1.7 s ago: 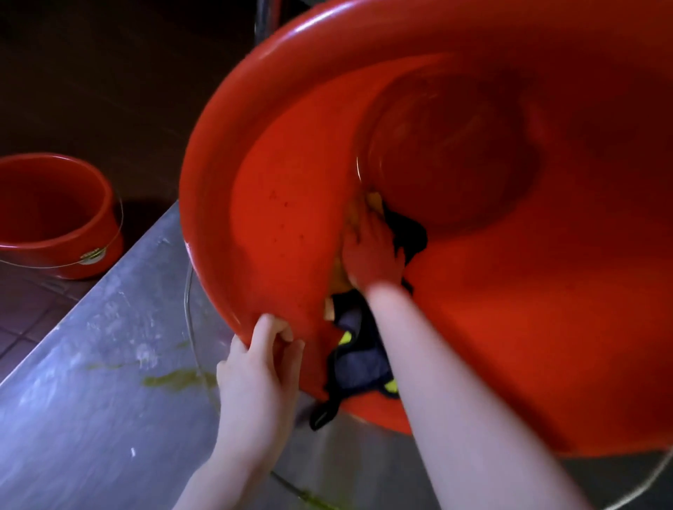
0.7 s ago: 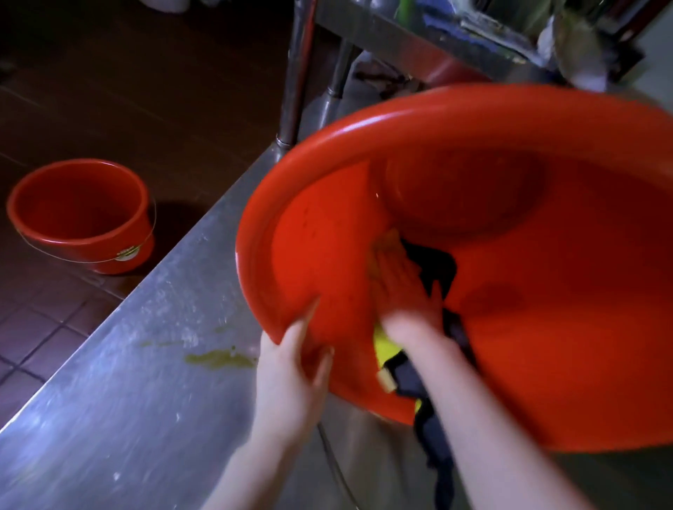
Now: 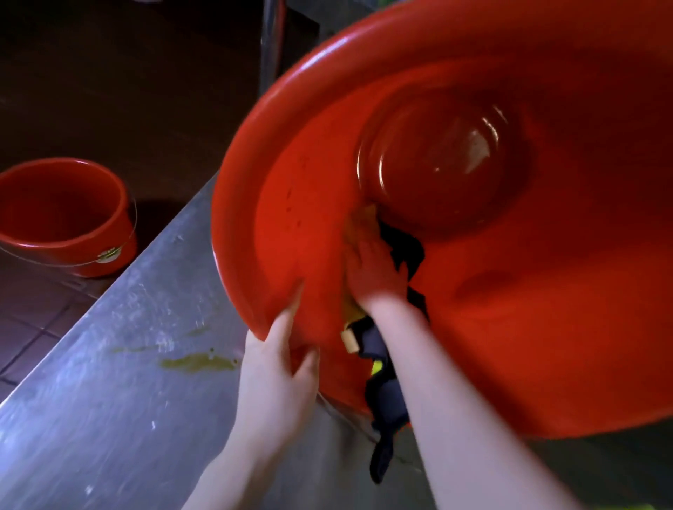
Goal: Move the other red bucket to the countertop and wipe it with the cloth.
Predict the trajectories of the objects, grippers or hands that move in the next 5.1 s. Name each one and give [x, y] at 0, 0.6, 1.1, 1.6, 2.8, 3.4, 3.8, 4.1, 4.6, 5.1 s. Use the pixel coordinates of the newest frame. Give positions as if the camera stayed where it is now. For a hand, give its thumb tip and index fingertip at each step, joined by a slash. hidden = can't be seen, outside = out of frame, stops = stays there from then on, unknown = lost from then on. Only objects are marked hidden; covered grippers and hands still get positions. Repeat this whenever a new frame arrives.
red plastic bucket: [452, 216] [427, 207] [416, 214] [461, 268] [449, 244] [428, 219] [408, 210] [416, 214] [411, 212] [467, 248]
yellow and dark gray cloth: [384, 321] [376, 297] [391, 299] [404, 354] [391, 309] [345, 350] [369, 297] [336, 324] [382, 299] [375, 333]
left hand: [310, 345]/[304, 279] [304, 363]/[299, 298] [205, 262]/[217, 192] [307, 339]/[301, 287] [264, 254]/[278, 191] [286, 321]/[269, 267] [284, 319]/[266, 267] [288, 323]/[278, 272] [218, 244]/[228, 176] [299, 313]/[302, 254]
right hand: [349, 246]/[358, 219] [351, 229]/[358, 206] [353, 238]/[355, 212] [342, 308]/[352, 267] [366, 238]/[375, 209] [304, 302]/[311, 260] [347, 231]/[356, 204] [299, 267]/[305, 227] [349, 232]/[354, 202] [338, 302]/[336, 258]

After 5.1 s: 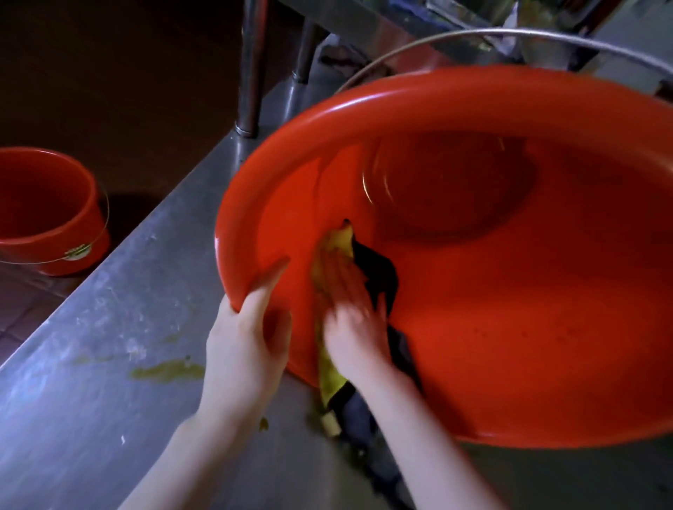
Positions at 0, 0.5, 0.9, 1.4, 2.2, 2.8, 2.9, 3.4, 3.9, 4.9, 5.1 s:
red plastic bucket: [452, 252] [477, 282] [508, 243] [447, 156] [473, 112] [502, 103] [504, 109] [517, 131] [499, 129] [491, 112] [468, 113]
yellow and dark gray cloth: [360, 336] [397, 355] [396, 401] [403, 85] [353, 196] [328, 194] [330, 172] [393, 188] [300, 217] [340, 133] [317, 190]
left hand: [282, 318]/[285, 257] [277, 319]/[289, 251] [270, 245]/[304, 131] outside outside outside outside outside outside outside outside
right hand: [322, 305]/[321, 259] [369, 276]/[373, 237] [381, 268]/[362, 236] [391, 152]/[385, 68] [340, 246]/[319, 207] [305, 234]/[277, 204] [296, 214]/[270, 174] [388, 200]/[387, 162] [285, 223]/[285, 207] [292, 167]/[274, 134] [294, 229]/[277, 221]

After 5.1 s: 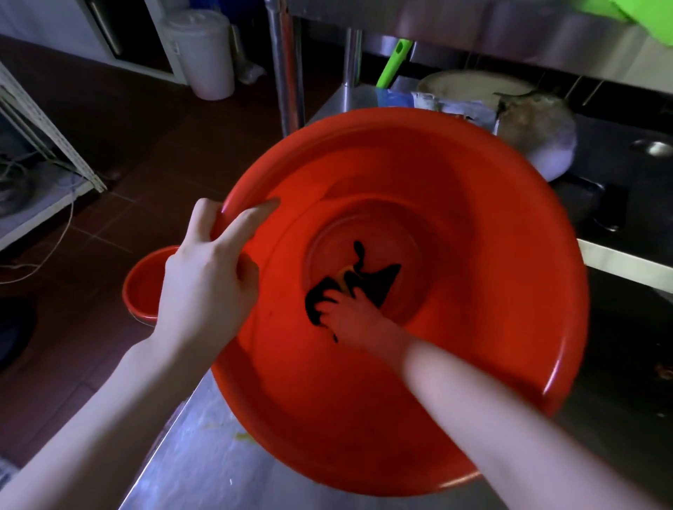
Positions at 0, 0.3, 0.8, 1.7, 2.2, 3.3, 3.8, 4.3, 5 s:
red plastic bucket: [400, 300] [418, 310] [433, 314] [449, 327] [444, 331] [444, 321] [437, 324] [436, 340] [395, 395]
yellow and dark gray cloth: [349, 290] [384, 304] [395, 250] [334, 316] [340, 323] [392, 289] [416, 276] [368, 329] [556, 362]
left hand: [236, 263]/[271, 197] [254, 277]/[281, 213] [262, 290]/[292, 225] [279, 303]/[321, 236] [273, 299]/[313, 237] [273, 297]/[308, 234] [268, 307]/[297, 242] [266, 327]/[294, 256] outside/[413, 404]
right hand: [332, 325]/[321, 317] [369, 340]/[362, 334] [383, 254]/[369, 226] [335, 318]/[330, 297] [338, 324]/[323, 320] [362, 316]/[348, 285] [404, 293]/[401, 255] [406, 333]/[365, 304] [649, 427]/[591, 320]

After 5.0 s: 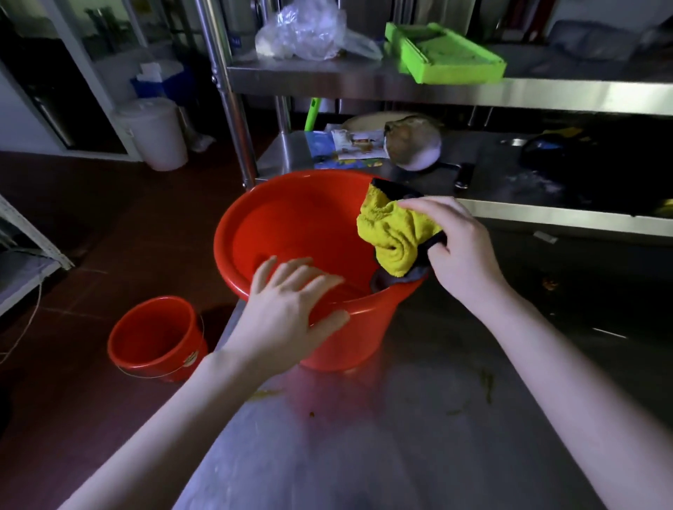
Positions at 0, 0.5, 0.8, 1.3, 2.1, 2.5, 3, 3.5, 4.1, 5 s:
red plastic bucket: [324, 263] [312, 261] [301, 285] [274, 275] [295, 265] [282, 261] [275, 272] [277, 267] [286, 253] [279, 252]
yellow and dark gray cloth: [400, 231] [463, 185] [316, 205] [277, 227] [289, 235] [338, 239] [357, 244] [327, 235] [341, 229] [279, 226]
left hand: [348, 310]/[339, 275] [304, 246]/[293, 224] [226, 230]/[232, 228] [203, 218]/[216, 201] [216, 211]/[222, 194] [203, 242]/[208, 218] [182, 276]/[200, 259] [225, 218]/[228, 187] [219, 246]/[224, 213] [211, 237]/[215, 205]
right hand: [447, 250]/[404, 204] [500, 210]/[484, 148] [354, 219]/[325, 172] [220, 228]/[240, 209] [256, 253]/[259, 227] [312, 239]/[321, 224] [339, 228]/[343, 219] [296, 228]/[302, 213] [322, 218]/[325, 207] [238, 240]/[244, 216]

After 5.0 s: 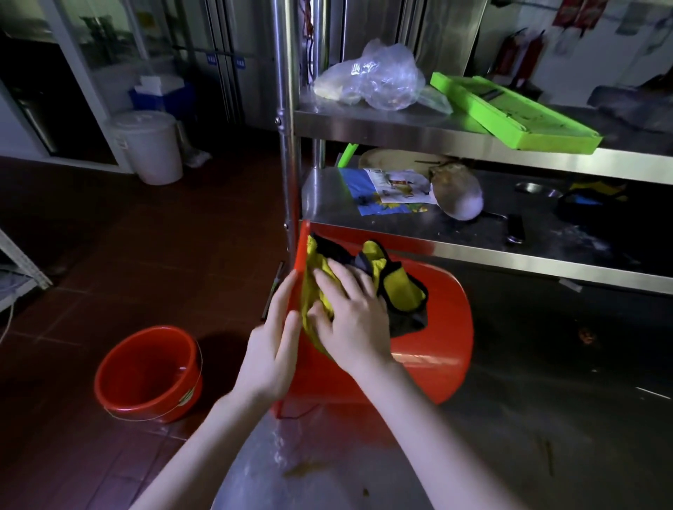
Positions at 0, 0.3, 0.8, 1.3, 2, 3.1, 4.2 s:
red plastic bucket: [376, 328] [378, 330] [385, 333] [391, 325] [363, 325] [365, 327] [390, 360]
yellow and dark gray cloth: [360, 289] [380, 306] [374, 288] [431, 293] [425, 300] [412, 298] [385, 335]
left hand: [298, 308]/[300, 269] [314, 235]/[309, 218] [298, 285]/[303, 255] [321, 341]/[323, 300] [302, 280]/[288, 268] [305, 306]/[282, 267] [322, 262]/[304, 214]
right hand: [316, 306]/[316, 275] [344, 328]/[342, 287] [321, 295]/[319, 270] [405, 275]/[404, 261] [417, 293]/[415, 280] [398, 288]/[394, 270] [335, 355]/[330, 313]

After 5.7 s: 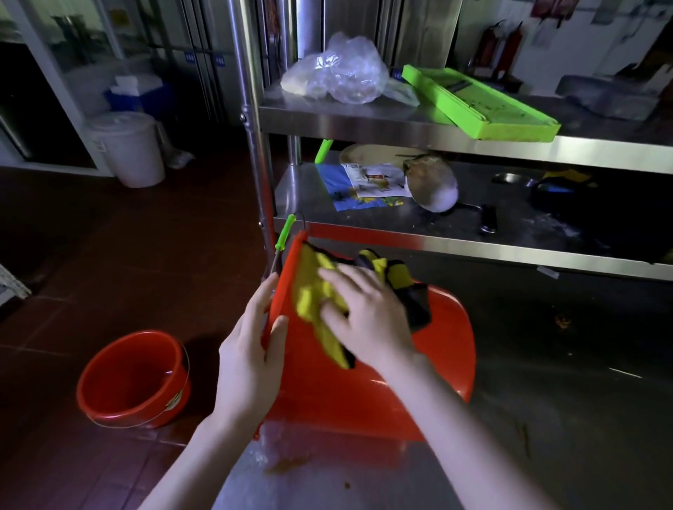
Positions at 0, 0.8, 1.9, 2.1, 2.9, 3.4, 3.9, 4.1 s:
red plastic bucket: [368, 347] [360, 362] [351, 328] [357, 330] [354, 328] [348, 331] [336, 340] [330, 332]
yellow and dark gray cloth: [355, 300] [357, 336] [393, 286] [339, 291] [378, 288] [395, 283] [341, 329] [374, 316]
left hand: [284, 319]/[273, 274] [307, 253]/[293, 201] [279, 353]/[265, 289] [270, 337]/[249, 274] [279, 336]/[268, 277] [275, 359]/[258, 299] [269, 250]/[247, 217] [269, 274]/[256, 237]
right hand: [325, 299]/[322, 273] [301, 355]/[295, 316] [369, 266]/[364, 254] [295, 295]/[292, 271] [336, 281]/[333, 259] [379, 263]/[374, 253] [286, 347]/[283, 306] [331, 324]/[333, 289]

